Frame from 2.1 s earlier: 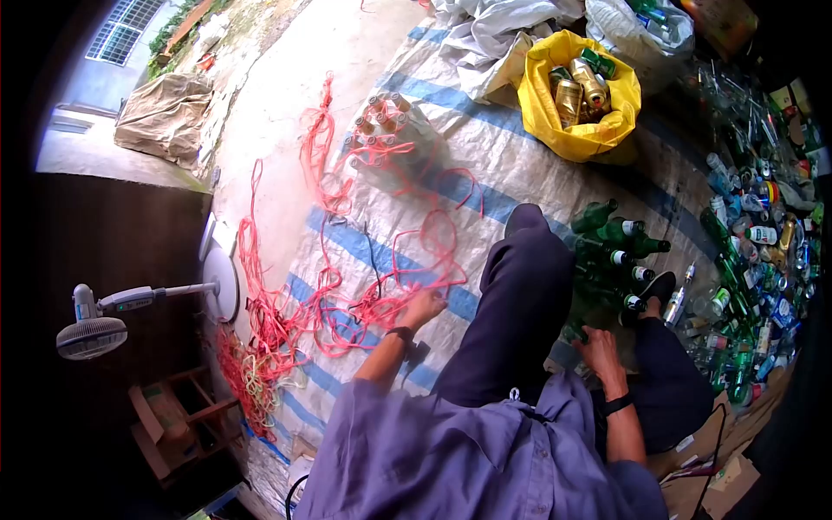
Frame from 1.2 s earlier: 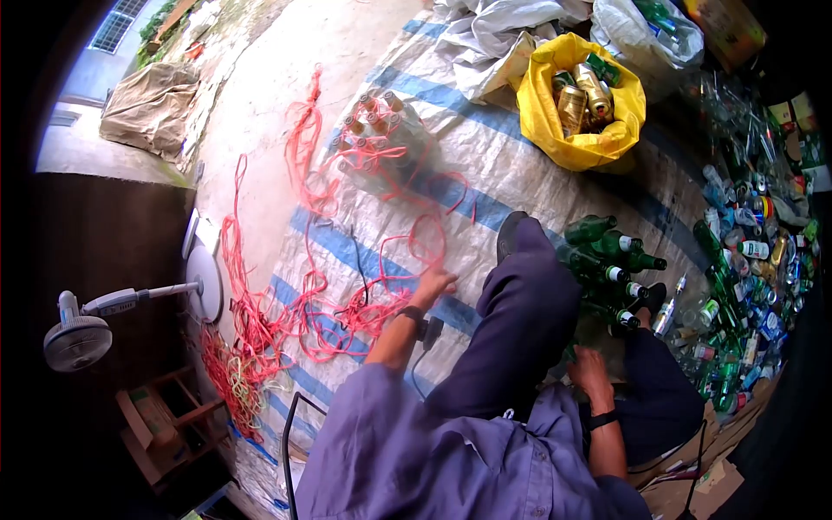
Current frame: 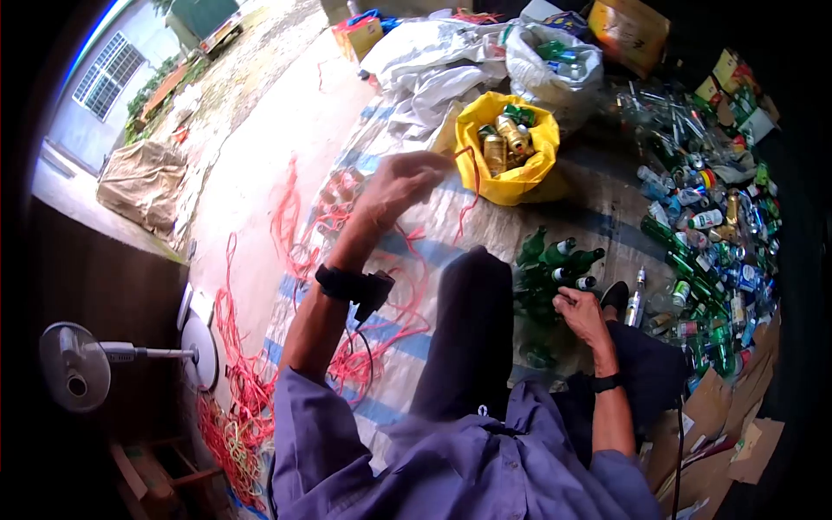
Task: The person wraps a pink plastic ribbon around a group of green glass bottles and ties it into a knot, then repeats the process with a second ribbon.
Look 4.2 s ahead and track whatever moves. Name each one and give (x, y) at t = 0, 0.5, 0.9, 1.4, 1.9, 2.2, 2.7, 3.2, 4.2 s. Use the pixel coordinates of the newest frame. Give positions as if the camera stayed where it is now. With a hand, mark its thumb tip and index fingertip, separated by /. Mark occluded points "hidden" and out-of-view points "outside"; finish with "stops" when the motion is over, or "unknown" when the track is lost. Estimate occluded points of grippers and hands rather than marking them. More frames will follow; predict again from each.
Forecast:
pink plastic ribbon: (410, 240) (507, 231) (550, 174) (524, 228) (527, 240) (528, 242) (544, 264) (529, 258) (609, 286)
left hand: (443, 171)/(453, 164) (630, 184)/(653, 195) (477, 118)/(488, 124) (404, 164)/(411, 167) (405, 180)/(412, 183) (406, 180)/(413, 183) (422, 181)/(424, 175) (620, 317)/(630, 284) (588, 283)/(585, 279)
right hand: (557, 299)/(561, 286) (624, 228)/(653, 197) (643, 262)/(629, 268) (643, 297)/(636, 305) (654, 310)/(648, 320) (660, 316)/(654, 325) (659, 313)/(653, 321) (612, 299)/(607, 304) (667, 278)/(663, 277)

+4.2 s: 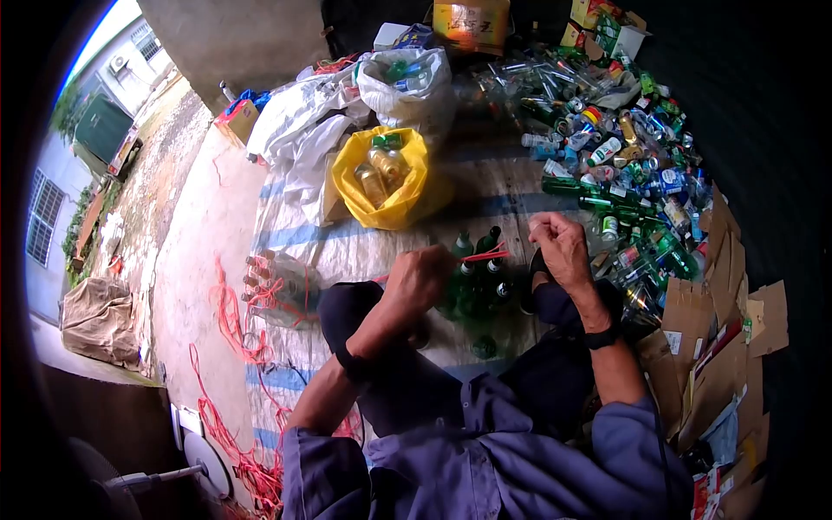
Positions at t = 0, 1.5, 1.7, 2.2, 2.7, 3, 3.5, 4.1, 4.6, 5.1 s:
pink plastic ribbon: (478, 256) (465, 274) (471, 282) (479, 306) (476, 303) (473, 299) (472, 299) (473, 315) (472, 325) (469, 322)
left hand: (450, 263)/(450, 260) (463, 279)/(472, 271) (470, 291)/(478, 277) (471, 313)/(474, 308) (473, 307)/(472, 320) (475, 307)/(470, 326) (472, 308)/(470, 325) (462, 341)/(467, 338) (474, 327)/(468, 340) (473, 321)/(472, 333)
right hand: (535, 221)/(533, 223) (478, 284)/(478, 281) (482, 299)/(484, 298) (483, 305)/(488, 308) (490, 300)/(483, 291) (479, 313)/(474, 304) (478, 307)/(478, 307) (486, 320)/(487, 319) stops

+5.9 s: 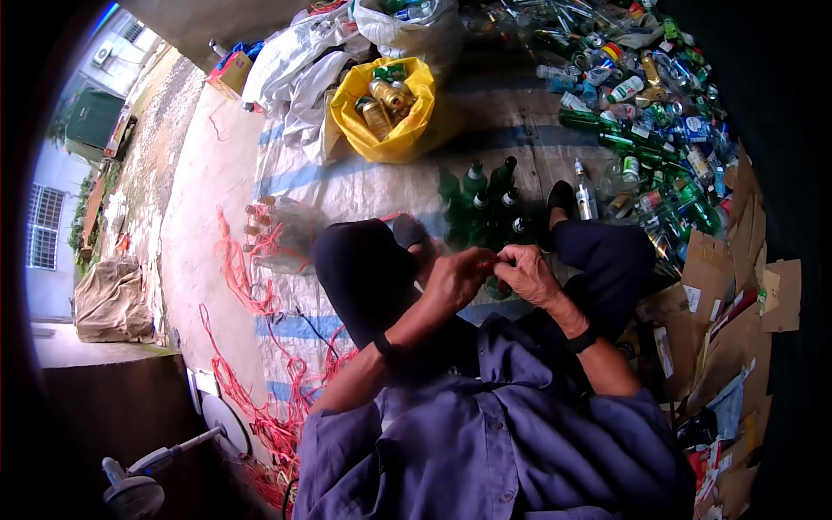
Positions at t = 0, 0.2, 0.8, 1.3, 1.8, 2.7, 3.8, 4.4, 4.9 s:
pink plastic ribbon: (495, 261) (493, 255) (489, 247) (450, 215) (470, 232) (476, 242) (481, 261) (486, 259) (492, 253)
left hand: (486, 262)/(491, 255) (486, 256)/(487, 253) (481, 245)/(479, 239) (439, 209)/(446, 215) (463, 224)/(465, 228) (469, 238)/(472, 246) (472, 259)/(475, 266) (470, 245)/(474, 242) (474, 244)/(477, 239)
right hand: (494, 264)/(500, 270) (497, 258)/(499, 267) (499, 238)/(496, 240) (420, 402)/(417, 408) (483, 224)/(484, 222) (482, 239)/(482, 240) (484, 262)/(484, 255) (499, 255)/(507, 261) (509, 245)/(502, 235)

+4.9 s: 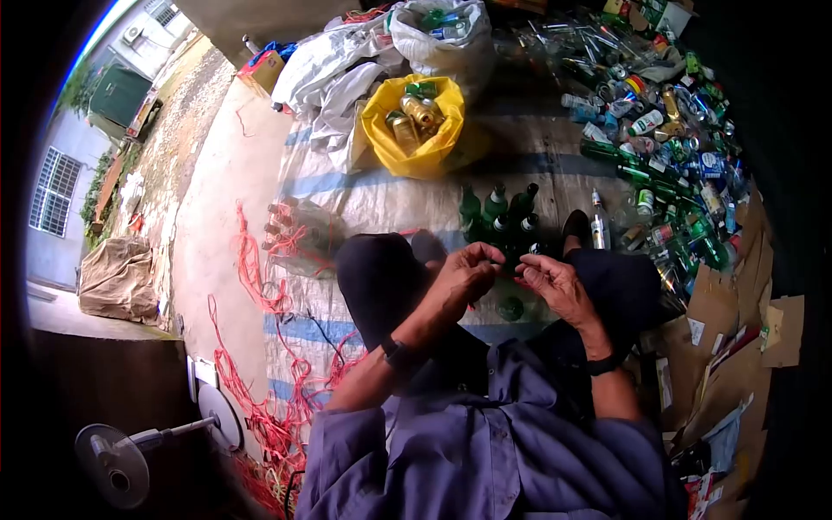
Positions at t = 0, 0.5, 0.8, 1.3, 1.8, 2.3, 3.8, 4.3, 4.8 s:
pink plastic ribbon: (512, 274) (510, 278) (523, 264) (466, 198) (386, 153) (386, 188) (455, 242) (455, 244) (459, 248)
left hand: (497, 265)/(500, 260) (500, 266)/(501, 259) (502, 256)/(501, 253) (364, 202)/(366, 199) (247, 173)/(249, 168) (255, 201)/(261, 211) (449, 259)/(445, 265) (457, 274)/(460, 266) (470, 293)/(467, 290)
right hand: (529, 268)/(522, 259) (525, 286)/(522, 299) (550, 268)/(545, 284) (656, 207)/(650, 206) (661, 187)/(652, 183) (679, 198)/(671, 192) (548, 283)/(548, 290) (526, 282)/(529, 286) (518, 286)/(519, 291)

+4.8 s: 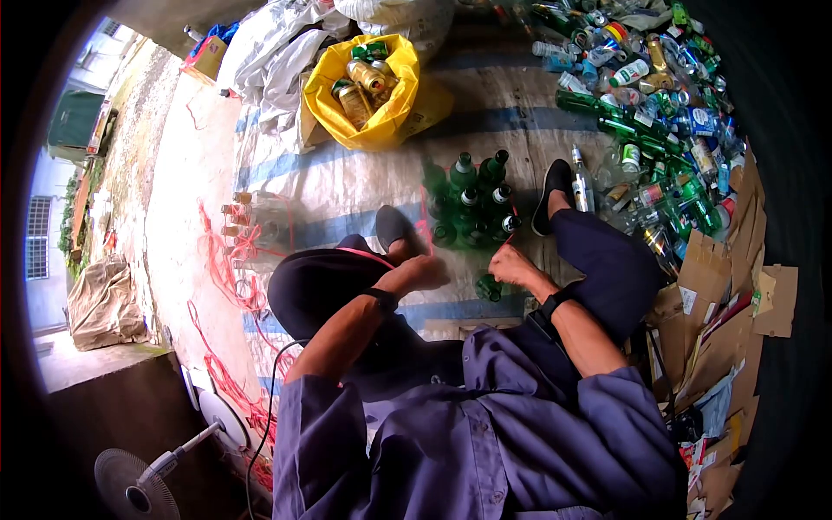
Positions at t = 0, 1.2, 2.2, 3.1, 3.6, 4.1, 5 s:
single green glass bottle: (489, 287) (489, 287) hidden (523, 271) (534, 236) (541, 171) (547, 146)
left hand: (441, 277)/(438, 272) (480, 263)/(483, 256) (467, 267)/(476, 259) (476, 255)/(476, 260) (473, 256)/(475, 258) (473, 261)/(474, 264) (472, 279)/(473, 273)
right hand: (493, 267)/(495, 271) (473, 258)/(479, 257) (476, 267)/(477, 266) (511, 284)/(508, 283) (549, 229)/(550, 227) (558, 161)/(564, 161) (558, 127)/(569, 133)

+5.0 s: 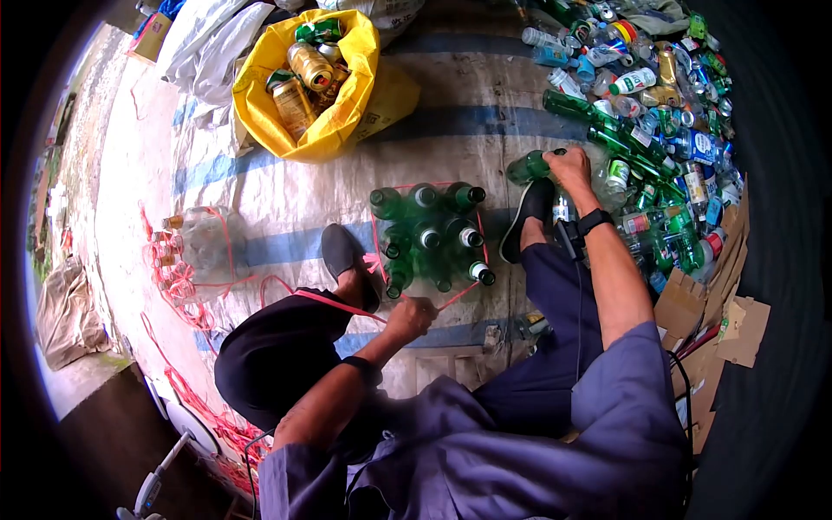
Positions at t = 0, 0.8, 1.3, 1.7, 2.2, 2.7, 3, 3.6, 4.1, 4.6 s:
pink plastic ribbon: (374, 261) (375, 264) (374, 264) (371, 244) (369, 228) (368, 227) (374, 229) (382, 233) stops
left hand: (430, 323)/(432, 315) (435, 308)/(438, 311) (439, 310)/(438, 314) (394, 311)/(389, 311) (374, 284)/(374, 286) (377, 277)/(372, 276) (380, 281)/(376, 284) (401, 290)/(402, 283) (402, 289)/(403, 283) (390, 285)/(390, 286)
right hand: (549, 151)/(561, 158) (492, 256)/(492, 265) (483, 274)/(476, 278) (496, 270)/(500, 278) (483, 303)/(488, 304) (471, 309)/(474, 308) (464, 311)/(467, 307) (420, 295)/(423, 298) (407, 290)/(409, 295) (407, 306)/(408, 308)

